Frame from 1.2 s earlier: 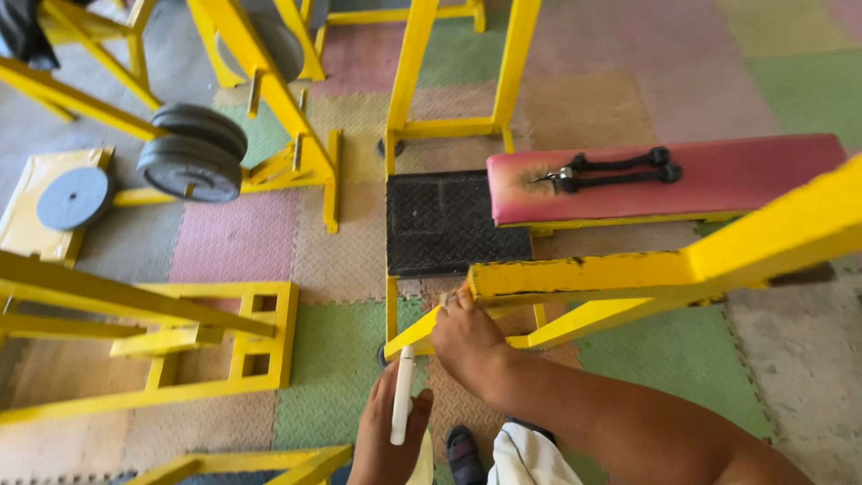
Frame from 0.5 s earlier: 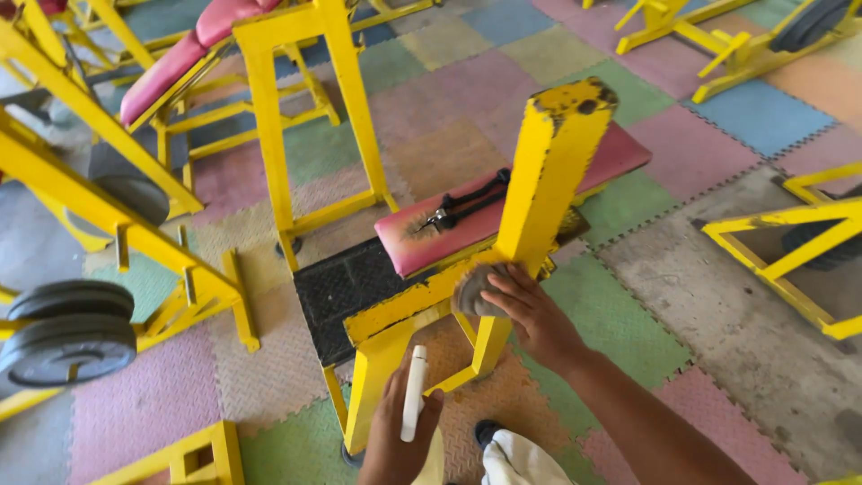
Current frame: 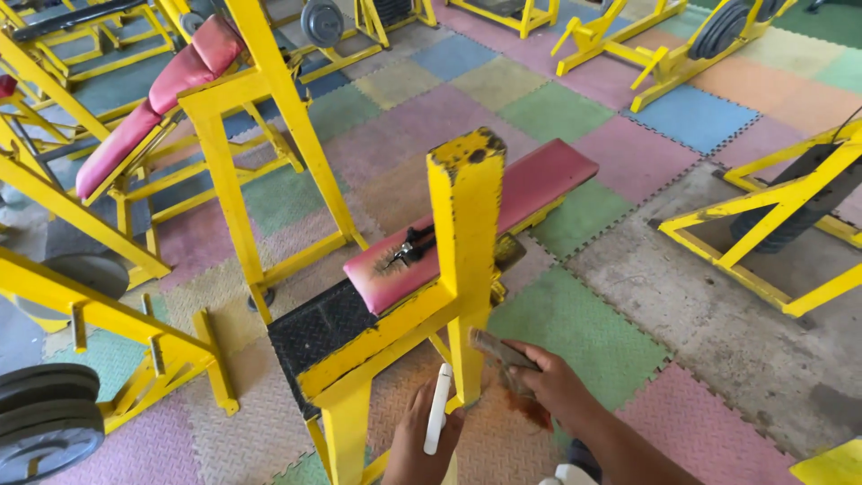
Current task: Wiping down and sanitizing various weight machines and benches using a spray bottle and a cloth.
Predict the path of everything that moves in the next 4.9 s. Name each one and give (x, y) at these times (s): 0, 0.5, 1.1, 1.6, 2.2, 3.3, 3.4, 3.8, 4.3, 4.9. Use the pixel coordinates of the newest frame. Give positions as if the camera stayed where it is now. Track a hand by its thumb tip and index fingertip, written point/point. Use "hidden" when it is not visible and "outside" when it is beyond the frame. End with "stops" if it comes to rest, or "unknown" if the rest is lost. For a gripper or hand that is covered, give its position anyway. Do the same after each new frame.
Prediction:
white spray bottle: (438, 412) (597, 329) (702, 260) (698, 185) (651, 106) (570, 77) (559, 80) (527, 81) (518, 114) (510, 131)
grey and orange cloth: (509, 370) (641, 307) (745, 247) (744, 199) (681, 125) (578, 77) (568, 79) (539, 81) (549, 108) (550, 115)
left hand: (457, 412)/(445, 375) (616, 324)/(594, 291) (714, 262)/(701, 230) (707, 188)/(702, 162) (660, 106)/(652, 91) (577, 72)/(553, 72) (567, 74)/(542, 76) (536, 81)/(515, 77) (523, 113)/(517, 113) (513, 131)/(505, 129)
right hand: (513, 369)/(502, 343) (648, 296)/(624, 278) (756, 235)/(728, 222) (753, 184)/(738, 185) (687, 116)/(678, 118) (580, 69)/(569, 78) (568, 70)/(559, 81) (538, 75)/(533, 85) (550, 102)/(551, 107) (550, 112)/(551, 116)

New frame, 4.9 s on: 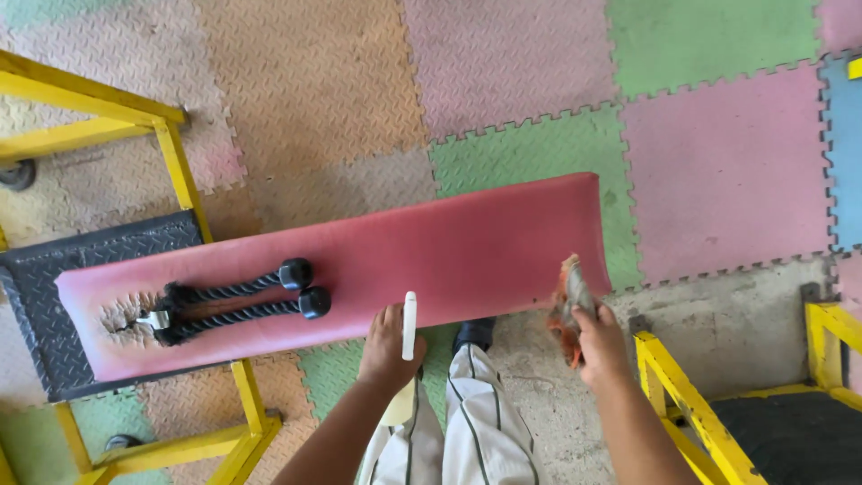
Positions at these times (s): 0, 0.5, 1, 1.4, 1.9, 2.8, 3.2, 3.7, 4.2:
white spray bottle: (408, 337) (474, 324) (461, 298) (489, 310) (510, 334) (509, 343) (470, 337) (451, 317) (445, 298)
grey and orange cloth: (571, 307) (605, 248) (454, 251) (598, 186) (493, 294) (558, 276) (511, 296) (477, 259) (575, 195)
left hand: (417, 341)/(408, 308) (476, 332)/(475, 294) (469, 290)/(462, 266) (493, 305)/(494, 279) (515, 345)/(526, 309) (512, 351)/(517, 316) (478, 334)/(473, 306) (469, 315)/(441, 287) (464, 299)/(429, 268)
right hand: (573, 308)/(577, 297) (605, 261)/(617, 238) (462, 271)/(453, 253) (589, 203)/(603, 189) (491, 316)/(487, 298) (537, 287)/(568, 276) (533, 305)/(505, 304) (471, 278)/(467, 260) (561, 213)/(568, 187)

